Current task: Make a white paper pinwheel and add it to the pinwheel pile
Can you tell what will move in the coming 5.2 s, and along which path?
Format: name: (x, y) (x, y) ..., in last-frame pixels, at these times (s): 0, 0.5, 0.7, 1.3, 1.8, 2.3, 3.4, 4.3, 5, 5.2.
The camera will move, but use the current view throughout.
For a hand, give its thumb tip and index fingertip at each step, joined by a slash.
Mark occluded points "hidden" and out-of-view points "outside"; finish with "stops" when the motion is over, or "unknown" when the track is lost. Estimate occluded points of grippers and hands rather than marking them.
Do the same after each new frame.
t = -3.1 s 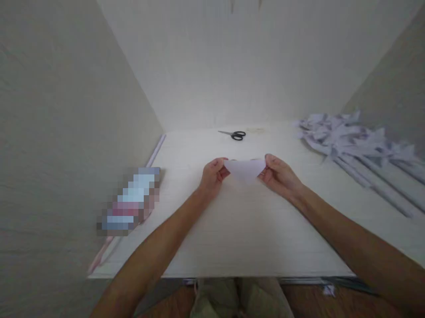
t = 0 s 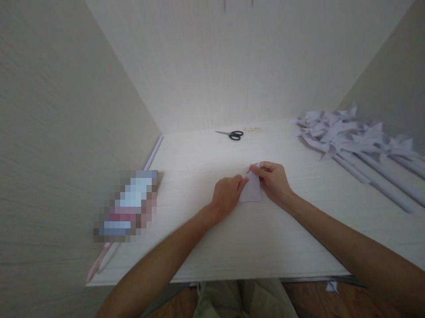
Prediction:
white paper square: (251, 188) (255, 190) (251, 196) (263, 180) (268, 174) hidden (222, 156) (226, 157) stops
black-handled scissors: (230, 134) (230, 134) (230, 134) (230, 134) (230, 134) (230, 134) (230, 134) (237, 129) (259, 179) (259, 180)
left hand: (247, 178)/(241, 188) (250, 178)/(244, 191) (249, 177)/(243, 189) (251, 179)/(244, 191) (251, 178)/(242, 191) (246, 177)/(237, 190) (227, 163)/(228, 163) (231, 164)/(232, 168) (230, 162)/(230, 163) (232, 163)/(233, 162)
right hand: (249, 167)/(253, 172) (254, 164)/(257, 174) (249, 167)/(252, 177) (264, 154)/(265, 163) (269, 151)/(271, 159) unknown

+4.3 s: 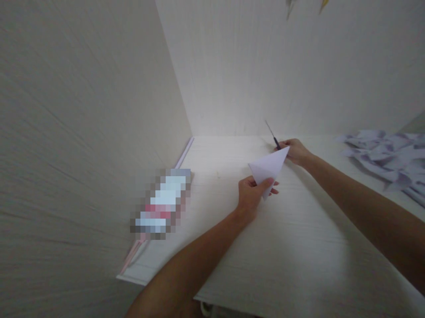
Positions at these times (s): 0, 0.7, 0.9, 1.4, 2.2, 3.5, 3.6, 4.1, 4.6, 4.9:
white paper square: (268, 169) (265, 165) (268, 167) (269, 168) (268, 168) (265, 167) (265, 168) (268, 168) (268, 168) (286, 184)
black-handled scissors: (275, 140) (309, 201) (309, 202) (308, 202) (309, 205) (305, 164) (293, 155) (270, 148) stops
left hand: (275, 177)/(273, 182) (273, 174)/(270, 176) (275, 176)/(274, 175) (276, 177)/(275, 175) (276, 177)/(275, 176) (272, 176)/(273, 175) (273, 176)/(273, 175) (274, 177)/(274, 177) (275, 177)/(275, 176) (287, 195)/(287, 195)
right hand: (274, 143)/(277, 148) (310, 209)/(322, 217) (307, 211)/(321, 217) (306, 213)/(324, 219) (308, 213)/(323, 223) (306, 172)/(315, 177) (298, 160)/(304, 164) (275, 151)/(277, 151) (300, 150)/(289, 158) (315, 173)/(307, 181)

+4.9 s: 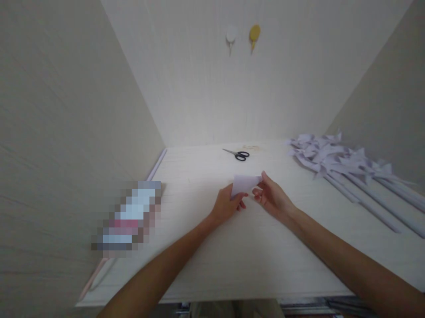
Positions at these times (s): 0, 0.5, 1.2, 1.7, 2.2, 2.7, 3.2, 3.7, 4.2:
white paper square: (243, 184) (247, 186) (246, 193) (245, 194) (239, 188) (229, 180) (222, 175) (216, 162) (220, 148)
black-handled scissors: (237, 155) (237, 155) (237, 155) (237, 155) (237, 155) (237, 155) (236, 155) (256, 152) (257, 191)
left hand: (245, 193)/(247, 194) (240, 184)/(247, 187) (240, 186)/(243, 191) (244, 194)/(244, 193) (238, 188)/(237, 187) (228, 180)/(227, 180) (219, 176)/(219, 177) (216, 160)/(214, 163) (219, 145)/(216, 147)
right hand: (260, 173)/(257, 179) (256, 187)/(251, 180) (254, 183)/(253, 183) (253, 183)/(253, 183) (246, 196)/(244, 187) (247, 193)/(242, 181) (240, 158)/(243, 156) (251, 160)/(253, 164) (258, 200)/(255, 208)

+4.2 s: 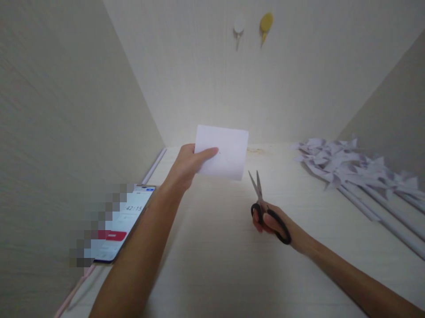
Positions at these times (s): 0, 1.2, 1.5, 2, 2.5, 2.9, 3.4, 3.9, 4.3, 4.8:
white paper square: (221, 152) (231, 162) stops
black-handled scissors: (262, 204) (253, 213) stops
left hand: (220, 149)/(217, 151) (228, 159)/(227, 160) stops
right hand: (263, 216)/(258, 223) (250, 224)/(256, 230) (250, 224)/(256, 231) (249, 224)/(257, 230) (247, 225)/(256, 230) (248, 224)/(257, 231) (249, 225)/(257, 231) (248, 225)/(258, 231) (249, 225)/(260, 232) (247, 227)/(263, 232)

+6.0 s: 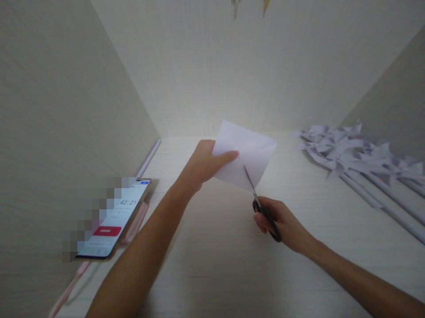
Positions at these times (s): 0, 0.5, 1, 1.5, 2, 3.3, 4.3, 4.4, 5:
white paper square: (242, 155) (243, 155) (239, 154) (242, 186) (268, 166) (246, 143) (247, 141) (248, 141) (257, 144)
black-handled scissors: (258, 200) (258, 200) (255, 200) (295, 187) (315, 182) (265, 193) stops
left hand: (239, 153)/(235, 156) (241, 154)/(235, 157) (236, 152)/(231, 156) (239, 187)/(230, 191) (251, 150)/(242, 139) (248, 156)/(247, 151) (250, 155)/(249, 147) (250, 155)/(250, 148) (257, 161)/(259, 154)
right hand: (249, 214)/(263, 219) (248, 214)/(264, 220) (248, 216)/(263, 221) (262, 195)/(275, 192) (280, 182)/(293, 187) (258, 200)/(264, 213) (253, 204)/(267, 214) (253, 203)/(268, 213) (257, 199)/(267, 210)

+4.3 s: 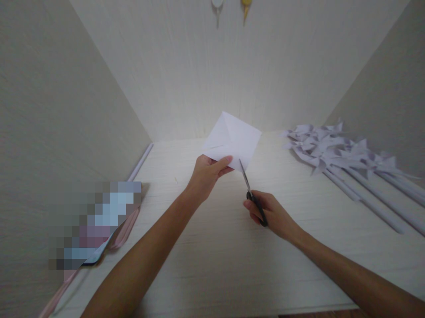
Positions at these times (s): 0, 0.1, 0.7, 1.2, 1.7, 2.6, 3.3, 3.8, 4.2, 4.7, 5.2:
white paper square: (231, 142) (232, 142) (240, 145) (242, 146) (242, 146) (243, 146) (219, 138) (222, 140) (227, 143) stops
left hand: (234, 156)/(234, 148) (234, 156)/(234, 149) (240, 161)/(243, 154) (243, 163)/(245, 157) (241, 163)/(243, 155) (240, 163)/(241, 157) (208, 143)/(207, 141) (208, 142)/(208, 139) (212, 145)/(214, 141) stops
right hand: (239, 202)/(253, 211) (239, 202)/(254, 211) (242, 197)/(253, 208) (242, 196)/(253, 207) (242, 198)/(255, 208) (241, 197)/(253, 207) (249, 190)/(252, 206) (242, 203)/(250, 217) stops

